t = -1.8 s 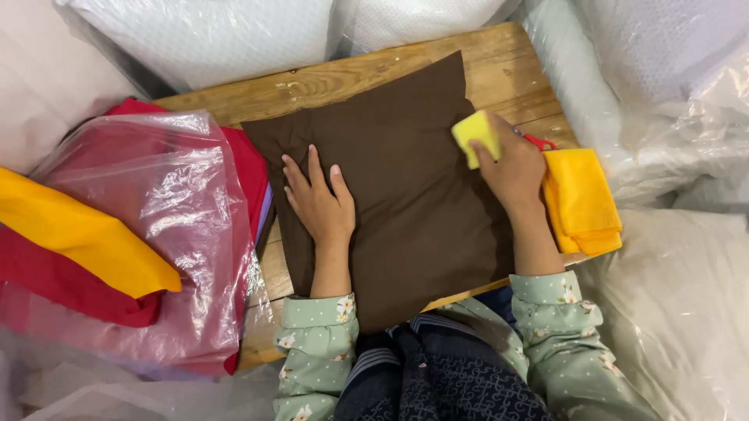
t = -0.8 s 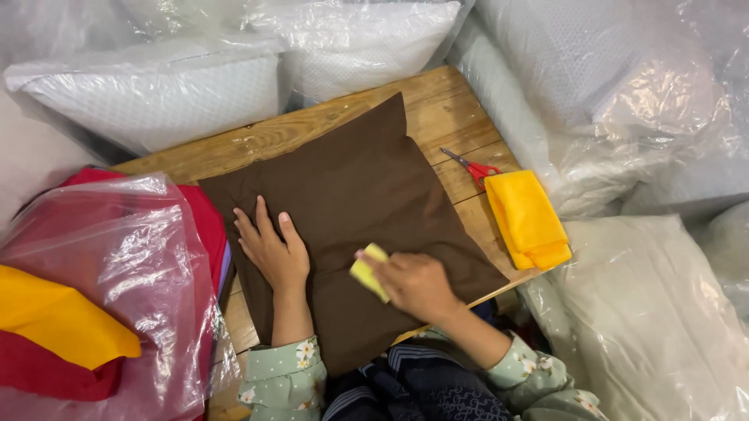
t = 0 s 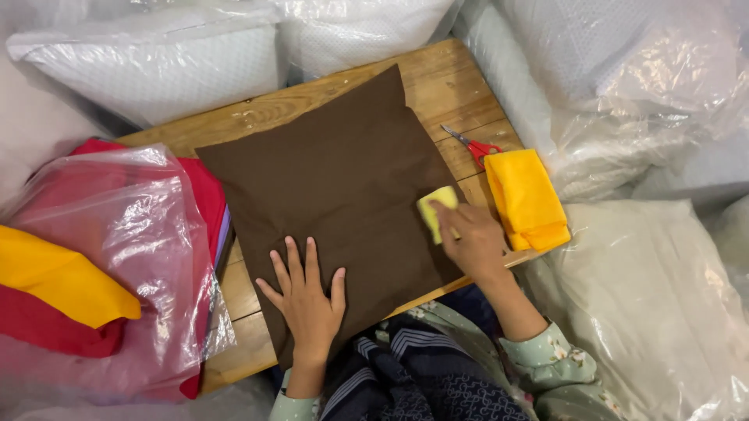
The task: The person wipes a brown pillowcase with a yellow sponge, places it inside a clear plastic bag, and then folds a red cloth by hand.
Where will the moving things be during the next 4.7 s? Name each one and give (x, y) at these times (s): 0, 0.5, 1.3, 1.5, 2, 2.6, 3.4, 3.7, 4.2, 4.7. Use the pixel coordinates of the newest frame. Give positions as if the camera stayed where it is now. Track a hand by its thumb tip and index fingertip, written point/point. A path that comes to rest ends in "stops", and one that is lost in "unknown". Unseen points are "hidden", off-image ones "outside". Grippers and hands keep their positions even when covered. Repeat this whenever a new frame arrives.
yellow sponge: (439, 212) (383, 227) (444, 132) (336, 213) (349, 162) (278, 190) (241, 116) (319, 190) (397, 145) (376, 230)
left hand: (342, 271)/(309, 240) (352, 274)/(319, 243) (378, 243)/(341, 211) (378, 248)/(346, 216) (376, 243)/(342, 210) (377, 244)/(338, 208) (375, 246)/(342, 214) stops
right hand: (444, 214)/(431, 203) (383, 233)/(373, 221) (435, 142)/(457, 108) (334, 229)/(331, 184) (350, 169)/(356, 148) (281, 197)/(281, 180) (254, 127)/(254, 106) (323, 196)/(329, 177) (404, 148)/(412, 142) (381, 238)/(390, 224)

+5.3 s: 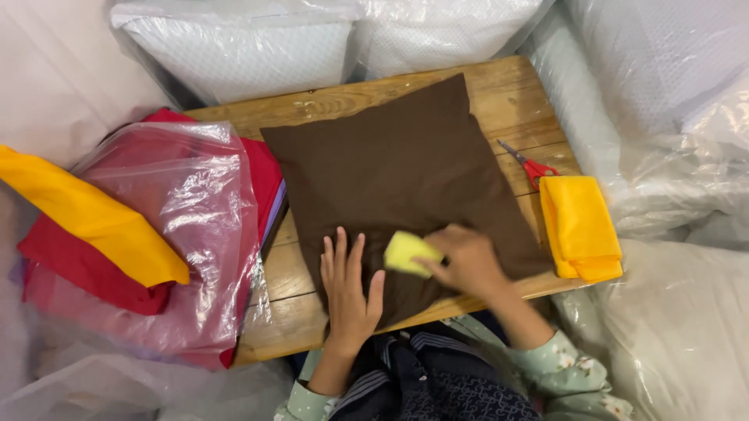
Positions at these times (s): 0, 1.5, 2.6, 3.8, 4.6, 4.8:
brown pillow in pillowcase: (400, 196) (400, 196) (397, 196) (410, 146) (402, 180) (390, 191)
yellow sponge: (411, 254) (491, 141) (554, 159) (550, 197) (440, 246) (528, 163)
left hand: (380, 270)/(361, 235) (385, 273)/(343, 234) (370, 269)/(302, 242) (356, 238)/(409, 214) (422, 305)/(442, 284) (387, 311)/(414, 289)
right hand: (418, 259)/(424, 245) (493, 148)/(508, 149) (551, 163)/(568, 166) (572, 178)/(559, 191) (436, 255)/(448, 237) (522, 160)/(545, 158)

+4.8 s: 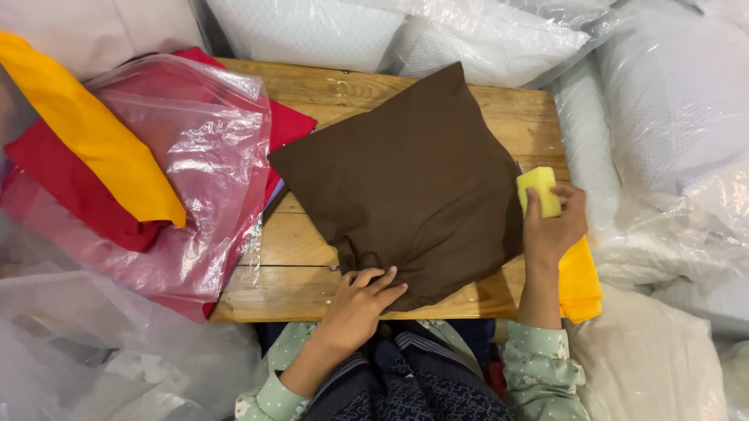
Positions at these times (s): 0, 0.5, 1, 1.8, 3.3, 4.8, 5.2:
brown pillow in pillowcase: (404, 187) (394, 205) (387, 205) (387, 205) (388, 199) (477, 240) (461, 228)
yellow sponge: (538, 192) (475, 161) (437, 162) (527, 202) (532, 192) stops
clear plastic zip bag: (176, 175) (176, 175) (176, 175) (176, 175) (129, 124) (260, 211) (260, 206)
left hand: (373, 302)/(404, 285) (324, 317)/(354, 301) (414, 300)/(404, 240) (362, 259)/(348, 225) (128, 65)/(162, 58) (378, 250)/(362, 215) (378, 197)/(347, 171)
right hand: (533, 188)/(555, 191) (474, 163)/(494, 161) (439, 170)/(456, 161) (547, 193)/(556, 197) (470, 189)/(475, 175) (528, 190)/(569, 167) (447, 231)/(496, 177)

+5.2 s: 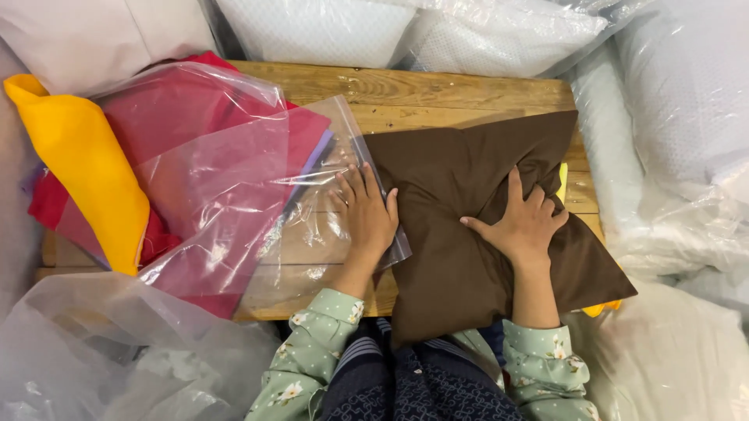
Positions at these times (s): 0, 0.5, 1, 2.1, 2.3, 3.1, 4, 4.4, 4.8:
brown pillow in pillowcase: (486, 222) (478, 220) (470, 225) (485, 227) (476, 224) (517, 238) (442, 218) (425, 236) (426, 238)
clear plastic zip bag: (281, 205) (280, 199) (284, 143) (319, 113) (305, 124) (291, 125) (282, 121) (289, 116) (306, 104)
left hand: (396, 192)/(365, 167) (389, 190)/(387, 164) (251, 140)/(254, 112) (391, 175)/(380, 178) (368, 167)/(371, 171) (376, 186)/(388, 146) (357, 187)/(385, 154) (368, 185)/(399, 142) (377, 167)/(403, 146)
right hand: (467, 224)/(517, 168) (446, 210)/(469, 167) (443, 222)/(466, 187) (457, 209)/(475, 190) (486, 212)/(496, 200) (563, 255)/(577, 262) (547, 156)/(594, 149) (445, 179)/(448, 152) (409, 209)/(397, 175)

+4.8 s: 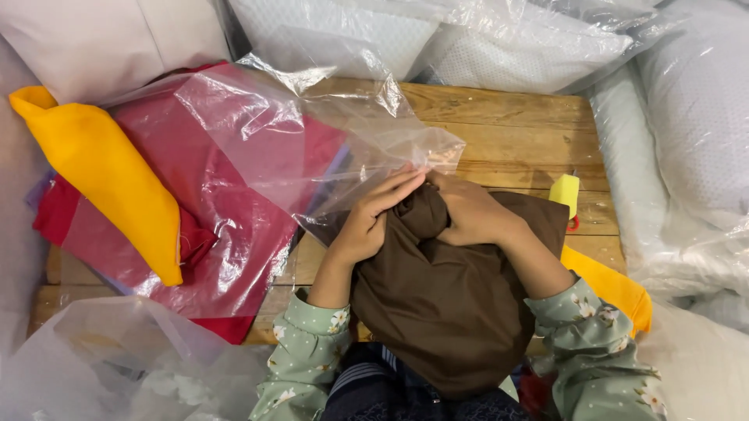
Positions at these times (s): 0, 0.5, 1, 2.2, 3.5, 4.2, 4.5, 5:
brown pillow in pillowcase: (451, 275) (443, 269) (443, 260) (464, 248) (433, 223) (456, 205) (466, 218) (462, 197)
clear plastic zip bag: (328, 134) (344, 130) (366, 133) (370, 145) (342, 151) (468, 137) stops
left hand: (397, 195)/(425, 176) (392, 211)/(435, 197) (406, 223)/(445, 223) (357, 243)/(352, 213) (458, 152)/(447, 144) (507, 257)/(520, 243) (352, 247)/(360, 220) (409, 245)/(416, 229)
right hand: (425, 234)/(412, 199) (444, 196)/(439, 183) (421, 194)/(413, 173) (399, 241)/(387, 208) (381, 239)/(386, 180) (412, 172)/(463, 126) (423, 193)/(429, 154) (422, 185)/(424, 162)

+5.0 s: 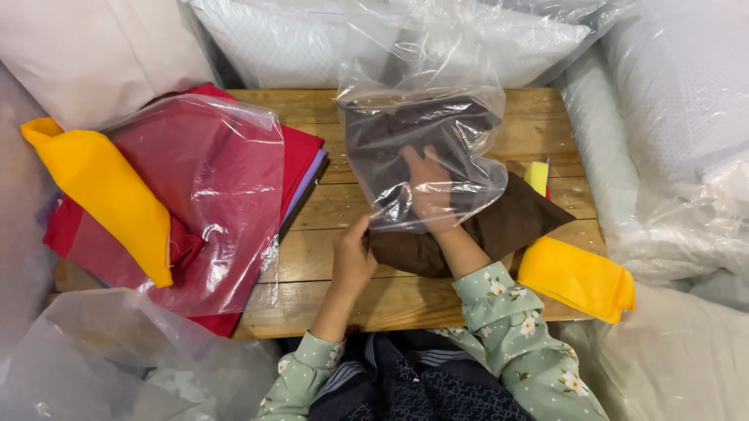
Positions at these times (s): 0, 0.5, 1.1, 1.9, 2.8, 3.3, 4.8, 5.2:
brown pillow in pillowcase: (439, 187) (421, 148) (400, 178) (381, 167) (411, 178) (433, 165) (448, 149) (445, 155)
clear plastic zip bag: (424, 129) (408, 142) (386, 167) (381, 161) (399, 183) (423, 136) (451, 152) (444, 160)
left hand: (383, 232)/(388, 216) (394, 278)/(394, 257) (452, 215)/(467, 201) (510, 264)/(502, 264) (419, 215)/(400, 170) (442, 264)/(406, 180) (434, 231)/(440, 237) (447, 267)/(429, 196)
right hand: (400, 179)/(399, 156) (387, 125)/(414, 92) (358, 178)/(401, 129) (340, 171)/(336, 94) (498, 231)/(548, 190) (451, 326)/(428, 290) (408, 203)/(429, 169) (466, 251)/(464, 237)

